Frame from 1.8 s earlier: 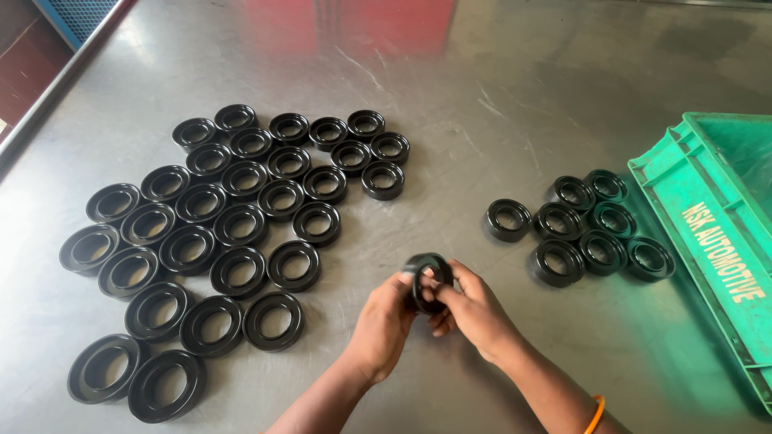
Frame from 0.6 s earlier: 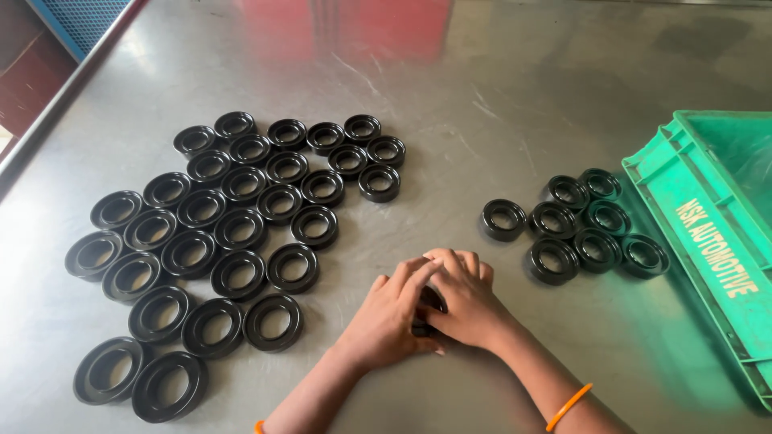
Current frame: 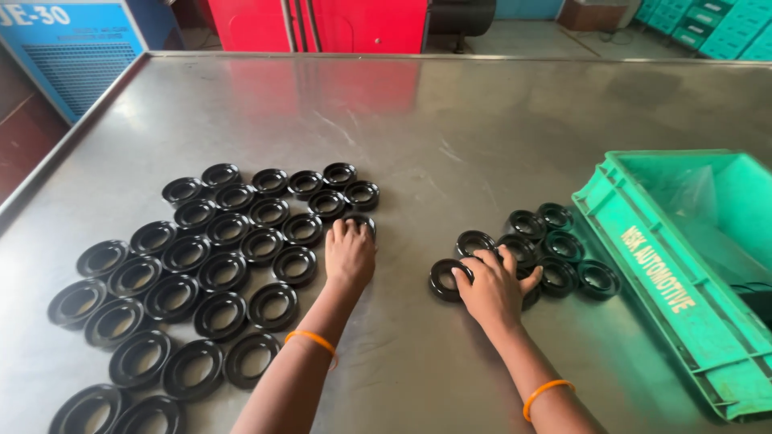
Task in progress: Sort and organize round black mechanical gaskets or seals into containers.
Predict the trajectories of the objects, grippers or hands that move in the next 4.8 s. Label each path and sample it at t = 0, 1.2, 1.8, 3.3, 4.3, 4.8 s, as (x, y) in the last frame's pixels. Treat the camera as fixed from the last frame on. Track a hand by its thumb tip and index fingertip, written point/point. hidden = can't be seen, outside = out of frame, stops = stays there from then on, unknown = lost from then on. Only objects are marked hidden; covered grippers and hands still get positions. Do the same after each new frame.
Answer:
round black gasket: (449, 280) (465, 275) (465, 275) (465, 275) (495, 242) (507, 236)
round black gasket: (358, 227) (408, 315) (411, 321) (391, 333) (477, 270) (497, 265)
round black gasket: (361, 194) (361, 194) (361, 194) (361, 194) (375, 194) (421, 288)
left hand: (373, 249)/(364, 232) (420, 344)/(423, 336) (423, 357)/(424, 339) (391, 325)/(355, 266) (383, 215)/(381, 199) (428, 307)/(426, 303)
right hand: (456, 274)/(465, 265) (426, 319)/(407, 290) (423, 328)/(404, 296) (424, 340)/(428, 352) (479, 266)/(491, 232) (436, 286)/(428, 286)

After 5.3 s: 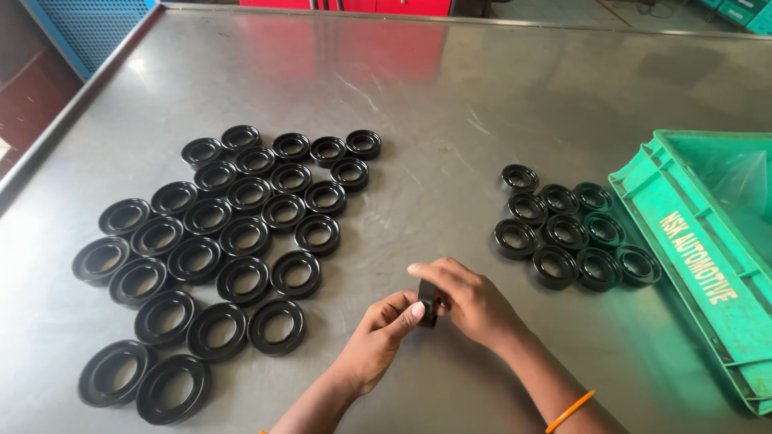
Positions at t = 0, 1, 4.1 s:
left hand: (423, 308)/(435, 311) (417, 322)/(427, 319) (501, 275)/(460, 255)

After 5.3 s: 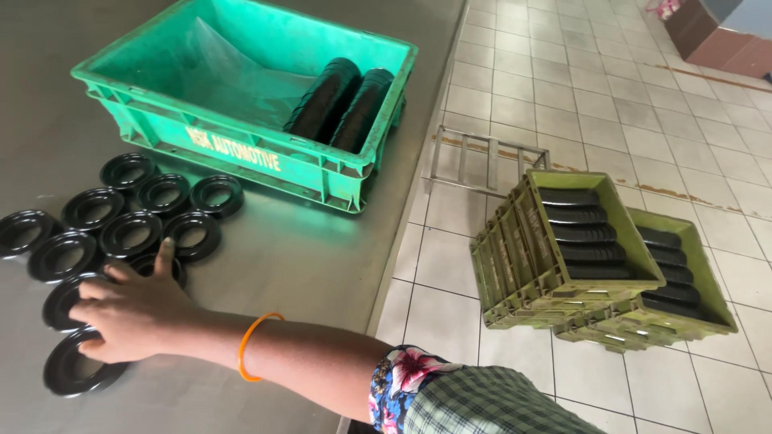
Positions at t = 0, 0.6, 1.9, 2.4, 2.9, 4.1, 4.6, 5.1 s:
round black gasket: (84, 362) (134, 274) stops
round black gasket: hidden outside outside outside outside (52, 349) outside outside
right hand: (90, 357)/(86, 323) (79, 416)/(22, 404) (95, 395)/(37, 413) (68, 419)/outside outside (74, 323)/(52, 298) (66, 402)/outside (102, 398)/outside

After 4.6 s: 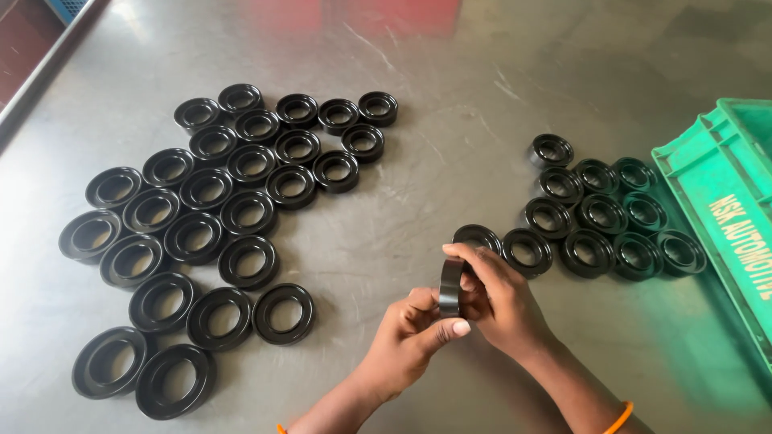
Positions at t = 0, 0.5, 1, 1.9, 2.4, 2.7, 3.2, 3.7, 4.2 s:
round black gasket: (451, 287) (448, 289) (446, 297) (446, 300) (401, 296) (412, 304) (432, 314) (470, 230) (486, 223)
round black gasket: (283, 313) (283, 313) (283, 313) (283, 313) (283, 313) (283, 313) (283, 313) (289, 296) (433, 299)
left hand: (457, 322)/(461, 305) (456, 327)/(463, 307) (452, 316)/(462, 307) (446, 314)/(457, 308) (357, 260)/(412, 259) (372, 258)/(425, 257) (441, 357)/(431, 267) (310, 312)/(304, 312) (435, 319)/(440, 310)
right hand: (459, 279)/(451, 245) (457, 292)/(439, 255) (456, 287)/(434, 255) (452, 294)/(434, 262) (416, 323)/(407, 295) (428, 341)/(415, 293) (424, 299)/(433, 261) (486, 227)/(491, 216) (439, 274)/(429, 255)

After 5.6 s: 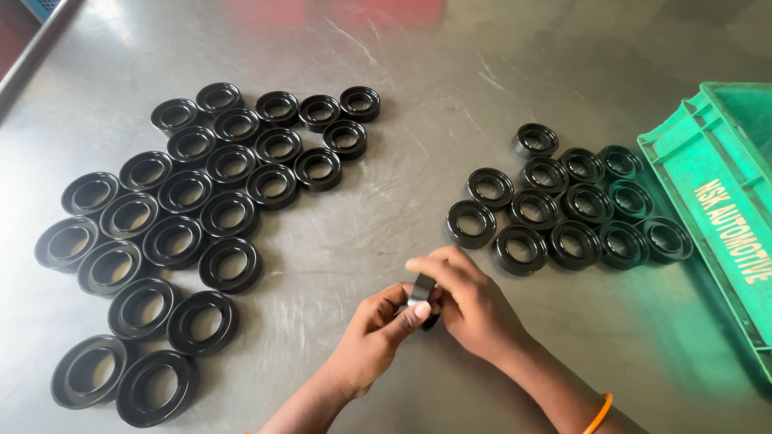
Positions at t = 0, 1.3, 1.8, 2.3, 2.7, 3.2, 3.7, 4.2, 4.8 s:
round black gasket: (423, 299) (441, 297) (477, 250) (472, 225) stops
round black gasket: (318, 168) (318, 168) (352, 196) (441, 293) (437, 289) (437, 298) (436, 292) (389, 296) (415, 314)
left hand: (427, 311)/(436, 304) (428, 297)/(408, 225) (360, 218)/(351, 212) (435, 322)/(436, 308) (442, 327)/(441, 316) (442, 329)/(444, 317) (439, 329)/(442, 311) (351, 256)/(407, 261) (439, 328)/(417, 259)
right hand: (432, 286)/(413, 268) (438, 284)/(437, 243) (469, 230)/(477, 221) (443, 277)/(426, 251) (442, 293)/(426, 265) (444, 294)/(427, 254) (437, 296)/(420, 267) (404, 320)/(395, 286) (431, 303)/(440, 311)

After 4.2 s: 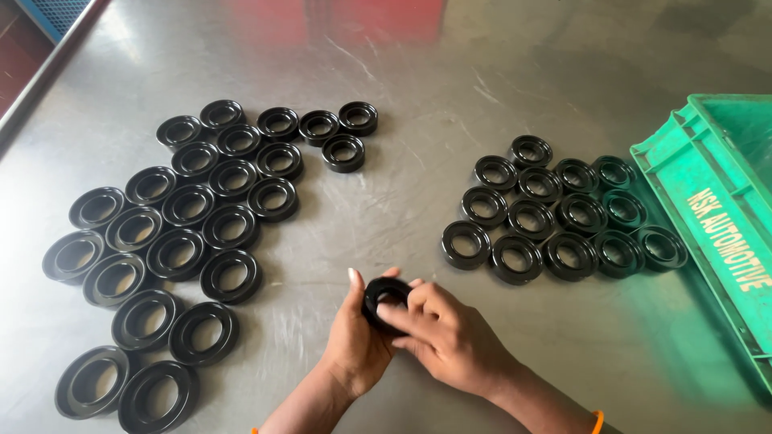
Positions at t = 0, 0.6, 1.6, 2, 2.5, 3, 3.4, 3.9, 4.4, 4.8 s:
round black gasket: (388, 305) (414, 322) (461, 264) stops
round black gasket: (230, 275) (230, 275) (398, 273) (430, 302) (430, 313) (429, 302) (427, 311) (420, 314) (417, 318) (412, 321)
left hand: (350, 266)/(406, 270) (437, 336)/(415, 269) (400, 294)/(396, 287) (436, 335)/(437, 325) (437, 335)/(438, 329) (432, 329)/(435, 324) (426, 323)/(442, 319) (423, 319)/(441, 317) (421, 318)/(439, 324) (414, 313)/(434, 321)
right hand: (404, 328)/(394, 295) (429, 311)/(439, 319) (453, 260)/(456, 238) (439, 295)/(423, 270) (437, 300)/(423, 273) (439, 295)/(427, 269) (438, 300)/(423, 271) (435, 309)/(422, 274) (431, 316)/(414, 288) (427, 310)/(415, 286)

